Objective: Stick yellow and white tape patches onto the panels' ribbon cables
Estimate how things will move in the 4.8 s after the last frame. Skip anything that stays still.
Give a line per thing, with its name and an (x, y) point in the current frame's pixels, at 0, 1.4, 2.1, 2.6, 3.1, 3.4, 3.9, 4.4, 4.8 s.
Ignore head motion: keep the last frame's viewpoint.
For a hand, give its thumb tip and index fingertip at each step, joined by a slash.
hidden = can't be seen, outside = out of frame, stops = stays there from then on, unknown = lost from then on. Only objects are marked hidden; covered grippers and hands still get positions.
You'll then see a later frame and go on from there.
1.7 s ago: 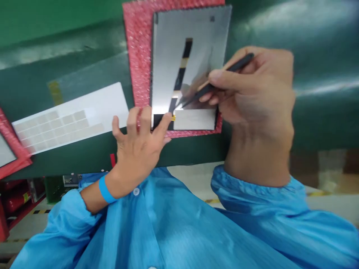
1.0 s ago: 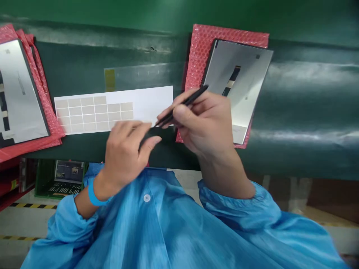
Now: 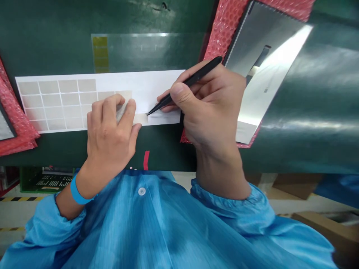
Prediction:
black tweezers: (185, 85) (334, 88) (327, 88) (322, 88) (323, 87) (322, 87) (322, 88) (330, 88) (296, 80)
white tape patch: (141, 119) (239, 116) (240, 114) (240, 112) (245, 110) (248, 109) (253, 108) (242, 96) (242, 96)
left hand: (134, 125)/(137, 106) (215, 122)/(224, 110) (210, 124)/(228, 112) (209, 125)/(226, 118) (209, 127)/(229, 118) (214, 127)/(233, 117) (211, 127)/(230, 114) (207, 126)/(225, 113) (203, 124)/(222, 105)
right hand: (167, 82)/(176, 89) (313, 79)/(307, 88) unknown

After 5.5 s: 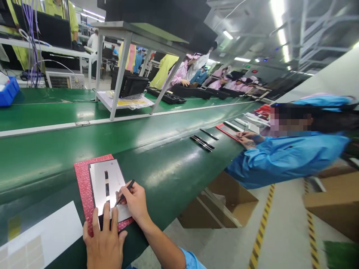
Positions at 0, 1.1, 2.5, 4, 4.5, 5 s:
black tweezers: (125, 194) (119, 189) (125, 184) (85, 232) (76, 248) (71, 251)
silver display panel on pink bubble wrap: (108, 188) (108, 188) (108, 184) outside (51, 244) (53, 238)
white tape patch: (111, 213) (111, 213) (111, 213) outside outside outside
right hand: (119, 182)/(122, 190) (117, 178)/(117, 178) (126, 174)/(124, 175) (74, 212)/(77, 222) (65, 250)/(79, 242) (59, 256)/(72, 248)

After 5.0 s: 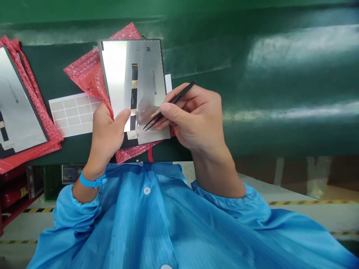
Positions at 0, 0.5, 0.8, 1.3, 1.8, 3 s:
black tweezers: (169, 106) (164, 105) (163, 105) (171, 109) (178, 118) (178, 118)
silver display panel on pink bubble wrap: (135, 91) (137, 87) stops
left hand: (130, 109)/(129, 101) (131, 110)/(130, 103) (133, 108)/(131, 105) (137, 106)/(130, 103) (135, 109)/(129, 106) (138, 107)/(130, 104)
right hand: (156, 105)/(165, 106) (148, 105)/(160, 109) (146, 103)/(157, 111) (152, 110)/(164, 113) (154, 122)/(162, 122) (157, 118)/(162, 122)

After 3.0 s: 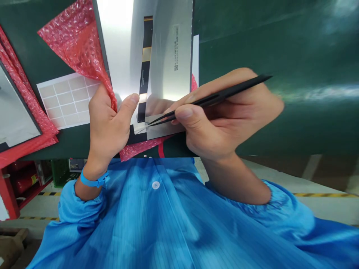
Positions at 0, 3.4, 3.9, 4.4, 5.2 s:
black tweezers: (209, 100) hidden hidden hidden outside
silver display panel on pink bubble wrap: (146, 58) (5, 100) hidden hidden outside
left hand: (146, 87)/(134, 83) (8, 133)/outside unknown
right hand: (174, 102)/(180, 107) (10, 114)/(16, 101) unknown

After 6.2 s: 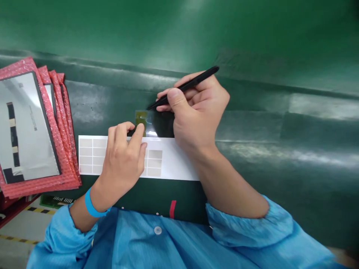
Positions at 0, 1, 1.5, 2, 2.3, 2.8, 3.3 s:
black tweezers: (183, 88) (176, 89) (182, 85) (272, 38) outside outside outside
yellow tape patch: (141, 114) (141, 115) (143, 113) (217, 63) (322, 79) outside outside
left hand: (141, 142)/(143, 126) (141, 142)/(143, 126) (138, 140)/(140, 123) (122, 122)/(121, 109) unknown
right hand: (166, 87)/(174, 89) (158, 90)/(168, 92) (166, 75)/(174, 83) (295, 5)/(264, 22) outside outside outside

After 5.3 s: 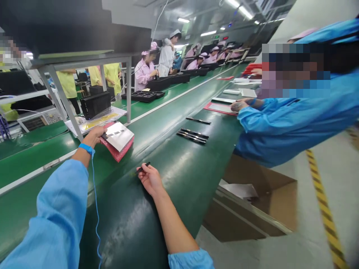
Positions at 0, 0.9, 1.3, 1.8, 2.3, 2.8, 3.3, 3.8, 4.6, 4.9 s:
black tweezers: (143, 167) (147, 187) (139, 227) (119, 245) outside outside outside outside outside outside
silver display panel on pink bubble wrap: (118, 137) outside (94, 265) (98, 264) stops
yellow tape patch: (134, 173) (141, 193) (131, 235) (108, 262) outside outside outside stops
left hand: (110, 123)/(110, 126) outside outside outside outside outside outside outside outside outside
right hand: (143, 162)/(140, 163) (146, 178)/(143, 179) (137, 217)/(136, 222) (115, 234)/(122, 236) outside/(116, 264) (104, 265)/(115, 267) (112, 262)/outside (113, 264)/outside (111, 263)/outside (115, 261)/outside

